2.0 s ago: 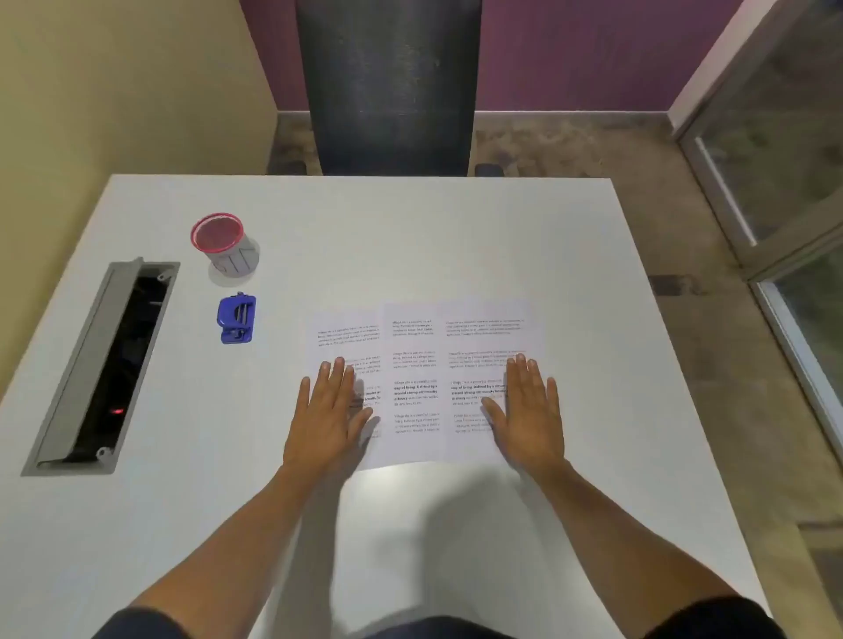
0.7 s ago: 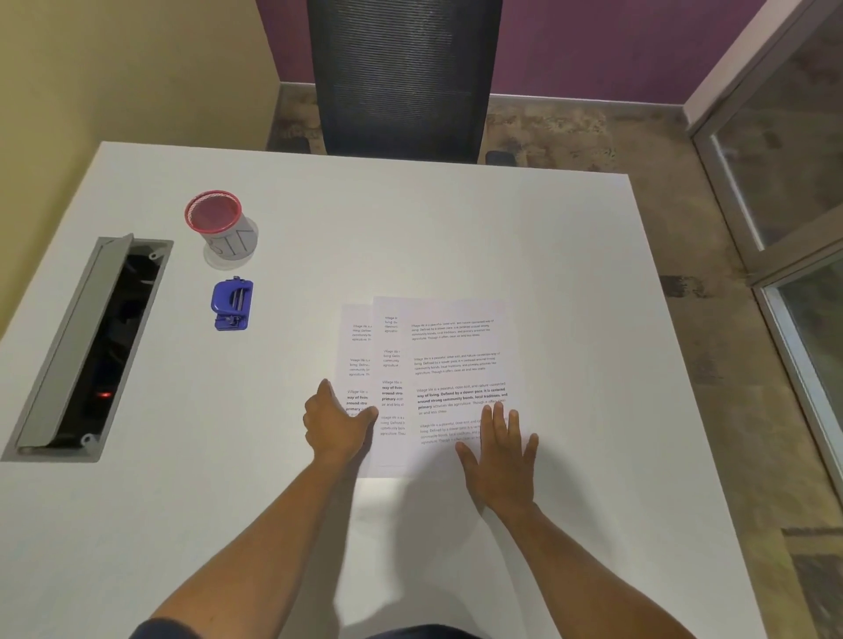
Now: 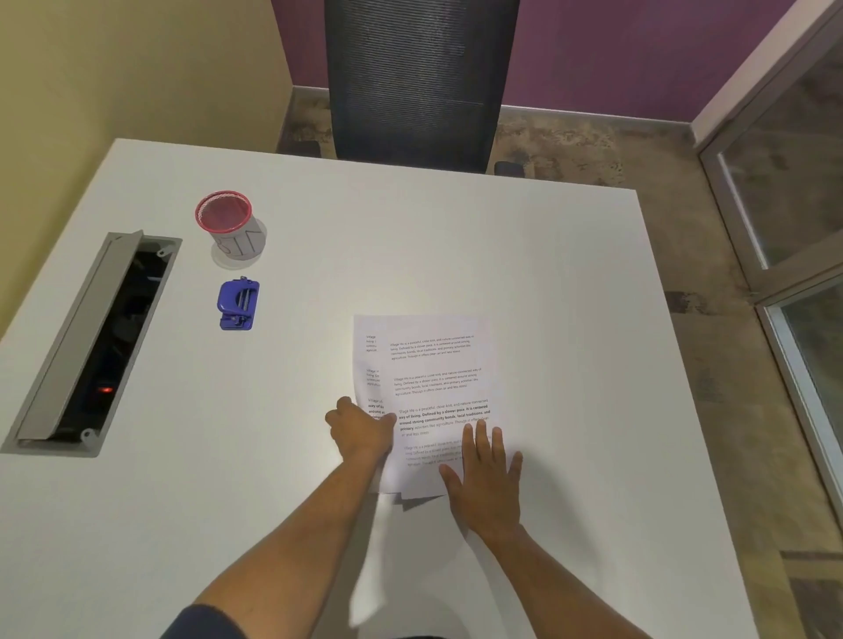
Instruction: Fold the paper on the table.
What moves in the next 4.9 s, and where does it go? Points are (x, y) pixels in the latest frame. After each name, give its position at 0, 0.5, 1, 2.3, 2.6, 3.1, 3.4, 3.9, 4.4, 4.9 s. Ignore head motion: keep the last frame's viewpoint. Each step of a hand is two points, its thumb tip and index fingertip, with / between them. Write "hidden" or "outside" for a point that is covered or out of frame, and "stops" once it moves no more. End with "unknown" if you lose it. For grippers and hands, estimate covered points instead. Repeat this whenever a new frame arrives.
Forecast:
stack of printed paper sheets: (425, 401) (428, 404) (427, 399) (437, 389) (437, 377) (435, 374) (433, 376) (435, 359) (430, 343) (436, 374)
left hand: (395, 417)/(355, 409) (384, 417)/(375, 412) (388, 415)/(382, 389) (379, 396)/(368, 364) (381, 379)/(368, 344) (387, 381)/(372, 350) (387, 386)/(374, 357) (384, 365)/(382, 350) (389, 372)/(380, 348) (365, 382)/(363, 360)
right hand: (445, 462)/(471, 426) (446, 469)/(468, 429) (476, 435)/(502, 414) (484, 408)/(489, 374) (489, 390)/(493, 362) (480, 399)/(482, 373) (478, 404)/(480, 375) (505, 419)/(550, 388) (496, 418)/(503, 393) (519, 412)/(521, 389)

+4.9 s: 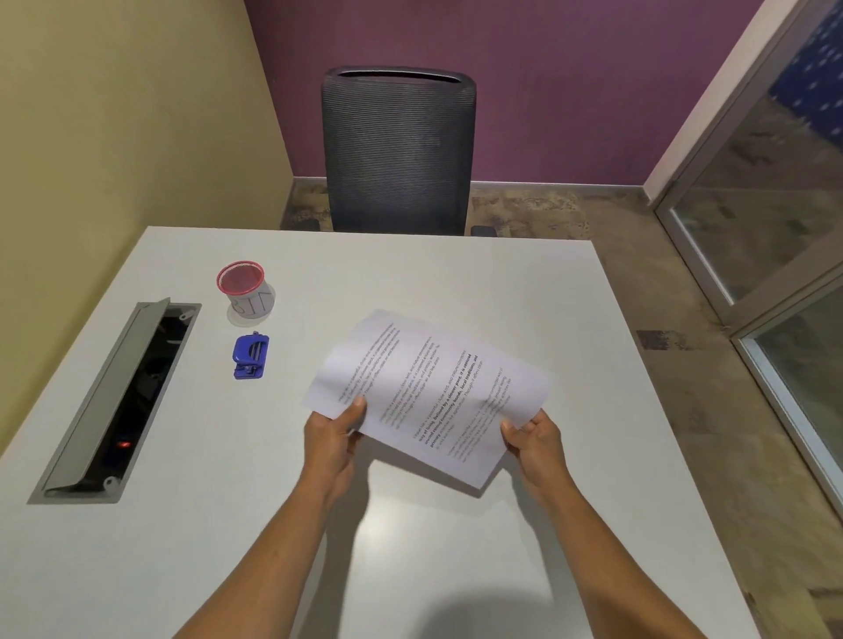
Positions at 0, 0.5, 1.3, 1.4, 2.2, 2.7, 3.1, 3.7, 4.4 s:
stack of printed paper sheets: (427, 397) (428, 420) (425, 392) (425, 387) (424, 398) (460, 388) (465, 380) (435, 370) (421, 369)
left hand: (366, 405)/(363, 387) (364, 416)/(362, 399) (359, 407)/(357, 394) (358, 397)/(358, 386) (365, 396)/(365, 386) (378, 402)/(383, 387) (360, 410)/(352, 398) (387, 370)/(377, 347) (371, 369)/(373, 356)
right hand: (502, 427)/(502, 406) (508, 428)/(504, 408) (491, 420)/(488, 408) (494, 411)/(490, 399) (501, 424)/(517, 403) (502, 408)/(506, 387) (503, 392)/(509, 375) (474, 372)/(482, 351) (491, 405)/(527, 380)

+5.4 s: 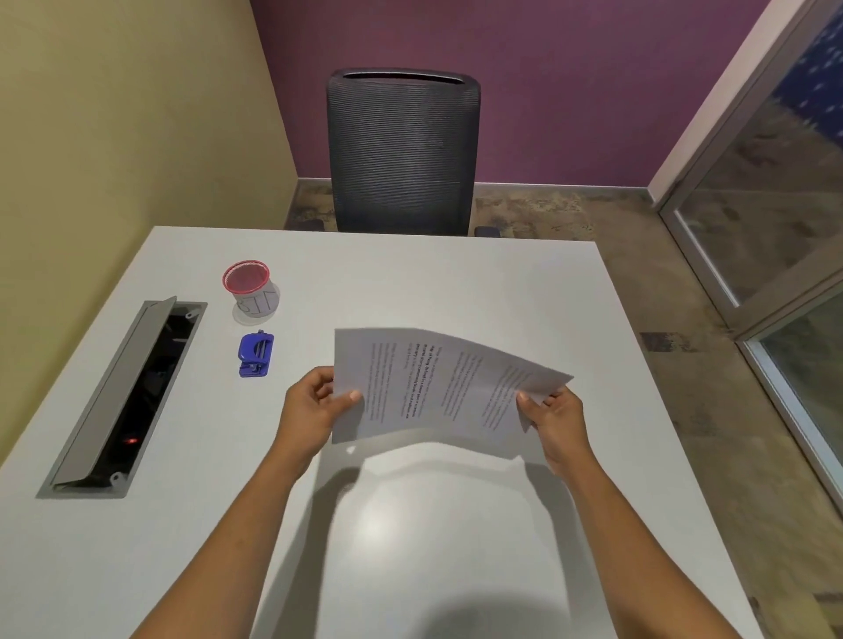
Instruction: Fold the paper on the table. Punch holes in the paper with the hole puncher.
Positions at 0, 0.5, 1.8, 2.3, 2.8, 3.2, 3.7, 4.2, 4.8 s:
stack of printed paper sheets: (439, 386) (420, 402) (465, 371) (432, 388) (430, 392) (426, 413) (422, 415) (429, 414) (427, 401)
left hand: (356, 392)/(350, 375) (357, 415)/(346, 406) (376, 423)/(370, 408) (392, 379)/(380, 353) (387, 388)/(383, 370) (382, 384)/(383, 367) (379, 391)/(379, 373) (310, 366)/(313, 366) (245, 349)/(242, 352)
right hand: (517, 395)/(522, 379) (496, 426)/(495, 416) (501, 383)/(503, 370) (471, 381)/(480, 359) (469, 402)/(471, 383) (467, 399)/(463, 375) (457, 414)/(460, 391) (461, 415)/(463, 391) (455, 397)/(456, 381)

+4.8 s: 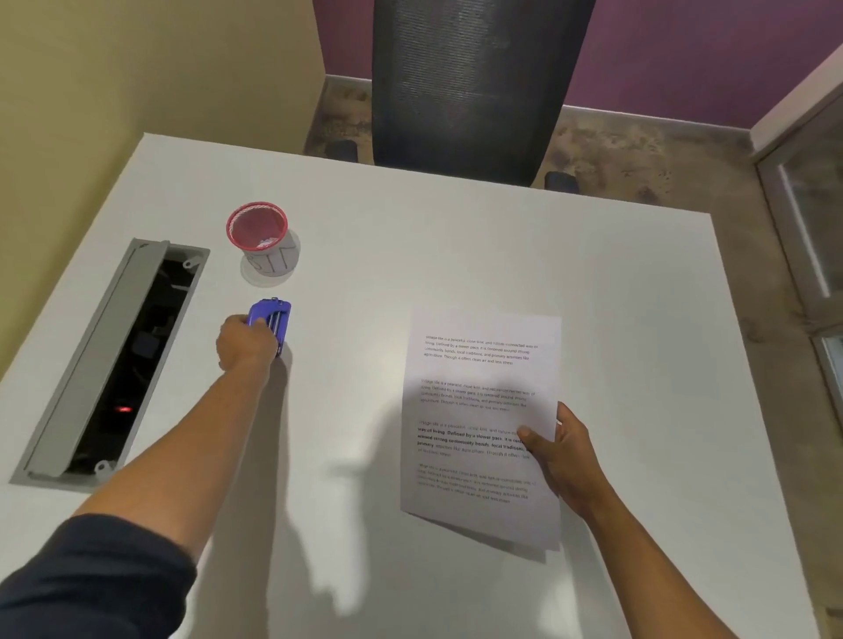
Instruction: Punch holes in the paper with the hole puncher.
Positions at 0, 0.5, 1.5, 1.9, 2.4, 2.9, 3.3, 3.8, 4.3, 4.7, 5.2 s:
stack of printed paper sheets: (481, 424) (493, 437) (511, 465) (504, 456) (500, 458) (501, 460) (503, 459) (490, 449) (484, 453) stops
blue hole puncher: (269, 325) (322, 362) (421, 435) stops
left hand: (256, 322)/(252, 323) (311, 356)/(307, 366) (407, 434)/(412, 440) (408, 434)/(415, 433) (408, 434)/(414, 431) (409, 434)/(416, 432) (410, 434)/(416, 432) (410, 435)/(414, 432) (409, 433)/(409, 421) (406, 399)/(405, 419) (407, 389)/(402, 410)
right hand: (519, 427)/(522, 405) (531, 443)/(536, 417) (547, 472)/(549, 450) (541, 464)/(545, 443) (540, 469)/(543, 448) (540, 469)/(543, 450) (537, 465)/(539, 444) (528, 456)/(532, 436) (527, 446)/(525, 433) (548, 432)/(528, 444) (544, 433)/(532, 447)

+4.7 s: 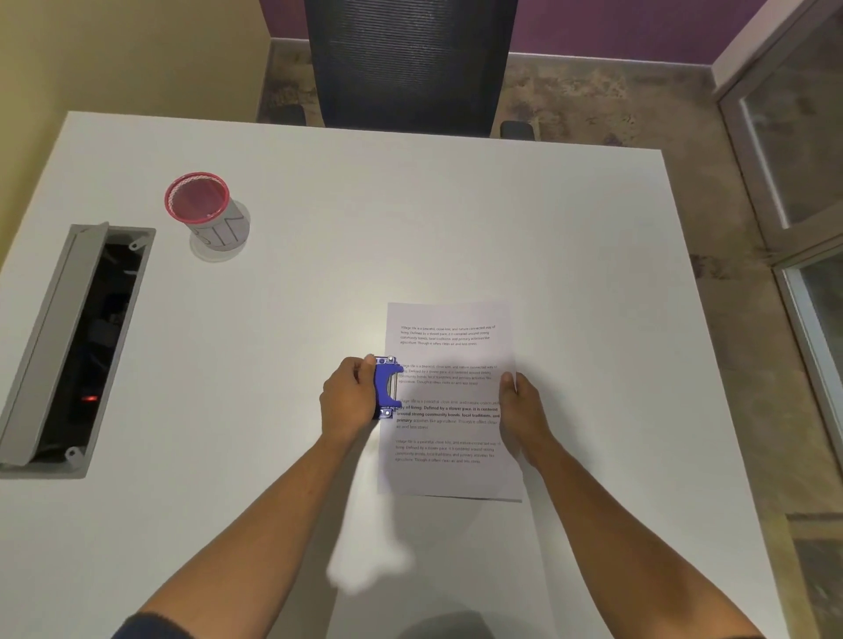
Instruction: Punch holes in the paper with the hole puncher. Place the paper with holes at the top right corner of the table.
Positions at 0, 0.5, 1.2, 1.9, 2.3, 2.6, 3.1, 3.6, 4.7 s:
stack of printed paper sheets: (449, 398) (448, 396) (448, 394) (449, 397) (459, 401) (471, 410) (479, 419) (502, 439) (630, 283)
blue hole puncher: (386, 387) (388, 387) (388, 387) (389, 385) (383, 388) (364, 389) (354, 394) (353, 387) (353, 387)
left hand: (368, 356)/(370, 376) (369, 347)/(367, 367) (370, 362)/(364, 369) (376, 346)/(370, 374) (378, 376)/(376, 376) (357, 377)/(355, 376) (348, 374)/(339, 373) (455, 441)/(438, 400) (596, 279)/(584, 263)
right hand: (508, 373)/(491, 387) (505, 375)/(495, 390) (504, 378)/(495, 387) (505, 381)/(492, 386) (513, 388)/(505, 398) (527, 399)/(516, 401) (537, 409)/(525, 399) (567, 434)/(555, 413) (674, 303)/(678, 286)

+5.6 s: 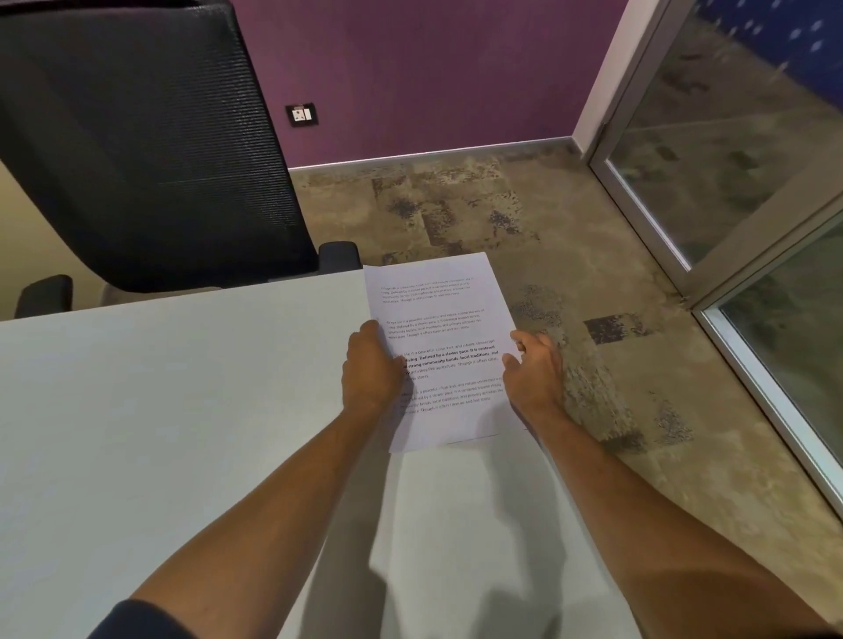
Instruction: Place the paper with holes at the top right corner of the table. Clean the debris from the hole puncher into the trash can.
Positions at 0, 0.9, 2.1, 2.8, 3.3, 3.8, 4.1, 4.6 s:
left hand: (408, 354)/(387, 333) (367, 388)/(356, 366) outside outside outside outside outside outside
right hand: (511, 358)/(516, 333) (483, 379)/(486, 366) outside outside outside outside outside outside

